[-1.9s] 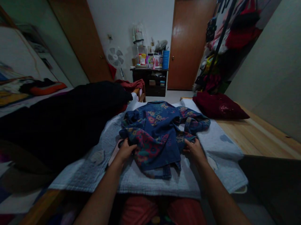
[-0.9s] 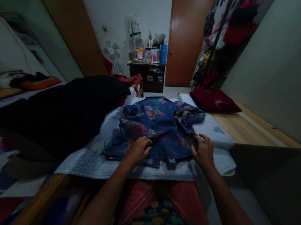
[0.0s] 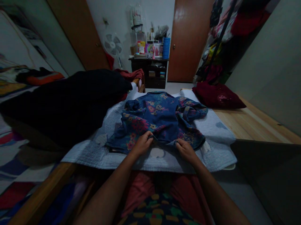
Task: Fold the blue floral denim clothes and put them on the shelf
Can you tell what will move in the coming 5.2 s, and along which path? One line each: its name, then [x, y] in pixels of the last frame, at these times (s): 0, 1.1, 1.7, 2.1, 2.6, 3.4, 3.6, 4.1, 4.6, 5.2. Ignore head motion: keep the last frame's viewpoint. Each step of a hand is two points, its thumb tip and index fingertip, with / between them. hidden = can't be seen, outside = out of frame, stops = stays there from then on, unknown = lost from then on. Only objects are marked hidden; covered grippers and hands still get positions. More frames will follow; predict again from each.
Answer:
left hand: [153, 138]/[154, 139] [162, 162]/[166, 157] [163, 153]/[164, 155] [159, 160]/[167, 149] [163, 153]/[168, 151] [152, 154]/[158, 148] [135, 150]/[142, 144] [117, 143]/[119, 136] [112, 145]/[116, 136] [122, 154]/[129, 142]
right hand: [176, 143]/[173, 146] [178, 151]/[176, 152] [199, 131]/[199, 135] [217, 139]/[216, 141] [215, 139]/[213, 140] [169, 146]/[167, 138] [168, 148]/[167, 139] [168, 148]/[168, 138] [168, 148]/[168, 138] [166, 151]/[167, 138]

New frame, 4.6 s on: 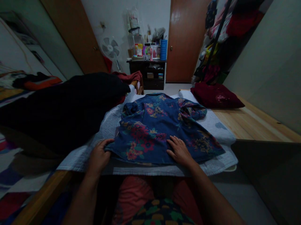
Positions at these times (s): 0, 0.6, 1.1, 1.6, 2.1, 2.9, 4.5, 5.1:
left hand: [110, 150]/[115, 141] [120, 159]/[127, 146] [162, 160]/[164, 158] [155, 153]/[157, 150] [155, 159]/[157, 154] [160, 168]/[164, 160] [156, 154]/[154, 139] [159, 133]/[159, 124]
right hand: [168, 151]/[167, 141] [166, 153]/[167, 140] [170, 152]/[168, 143] [169, 170]/[168, 163] [167, 166]/[165, 160] [176, 161]/[172, 156] [185, 124]/[182, 123] [202, 101]/[201, 98]

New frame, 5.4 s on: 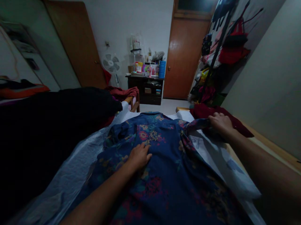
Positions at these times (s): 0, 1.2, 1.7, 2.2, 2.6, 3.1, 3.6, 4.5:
blue floral denim shirt: [157, 161] [153, 155] [152, 156] [152, 153] stops
left hand: [151, 155]/[150, 148] [132, 121]/[131, 118] unknown
right hand: [211, 121]/[210, 122] [170, 117]/[171, 117] [171, 120]/[171, 121] [172, 120]/[171, 119] [169, 115]/[169, 119] [167, 119]/[167, 118] [168, 118]/[168, 118] [156, 121]/[156, 119]

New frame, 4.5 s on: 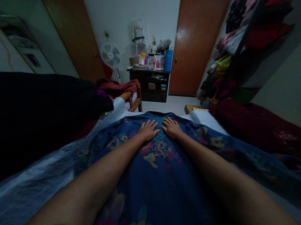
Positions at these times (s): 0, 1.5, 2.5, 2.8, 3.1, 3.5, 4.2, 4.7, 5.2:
blue floral denim shirt: [158, 173] [158, 180] [161, 184] [162, 185] [164, 194] [165, 186] [166, 189] [165, 184] [165, 184]
left hand: [160, 130]/[158, 123] [112, 149]/[105, 132] [104, 153]/[103, 142] [104, 149]/[104, 146] [120, 122]/[125, 119] [142, 155]/[148, 148] [95, 145]/[100, 142] [120, 164]/[123, 156] [126, 159]/[121, 156]
right hand: [161, 126]/[162, 122] [143, 166]/[145, 151] [141, 173]/[143, 158] [142, 173]/[143, 158] [146, 166]/[149, 151] [161, 156]/[176, 141] [154, 156]/[154, 151] [150, 159]/[156, 145] [165, 148]/[166, 141]

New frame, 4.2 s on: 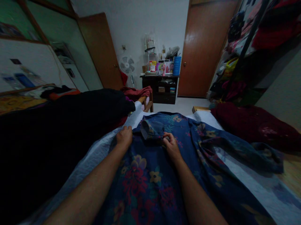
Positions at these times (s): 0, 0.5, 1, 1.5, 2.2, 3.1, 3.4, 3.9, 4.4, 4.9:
blue floral denim shirt: [171, 159] [171, 159] [171, 159] [172, 160] [170, 161] [164, 171] [166, 169] [166, 169] [166, 168] [169, 170]
left hand: [128, 131]/[130, 130] [142, 145]/[143, 141] [145, 142]/[141, 141] [146, 142]/[142, 140] [120, 164]/[119, 151] [107, 175]/[113, 169] [139, 191]/[141, 175] [139, 192]/[139, 175] [182, 207]/[182, 186] [203, 201]/[199, 177]
right hand: [164, 139]/[164, 137] [162, 143]/[165, 134] [171, 135]/[173, 131] [164, 143]/[166, 133] [164, 145]/[163, 142] [122, 212]/[130, 180] [152, 200]/[154, 177] outside/[181, 199] [234, 182]/[236, 182] [242, 190]/[241, 191]

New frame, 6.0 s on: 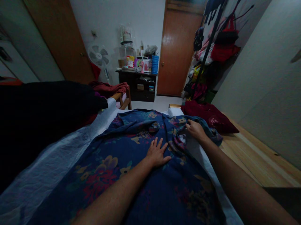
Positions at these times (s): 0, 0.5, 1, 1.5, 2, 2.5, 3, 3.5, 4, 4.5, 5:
left hand: [171, 159]/[168, 144] [168, 140]/[168, 134] [170, 143]/[168, 132] [171, 144]/[168, 132] [167, 145]/[167, 137] [139, 155]/[143, 147] [105, 157]/[108, 149] [99, 152]/[100, 146] [104, 145]/[104, 138] unknown
right hand: [186, 125]/[186, 124] [175, 129]/[180, 129] [182, 128]/[182, 129] [181, 127]/[182, 127] [180, 127]/[179, 133] [179, 132]/[180, 133] [176, 133]/[176, 133] [179, 132]/[179, 134] [178, 133]/[179, 135] [176, 127]/[176, 130] [178, 129]/[179, 132]

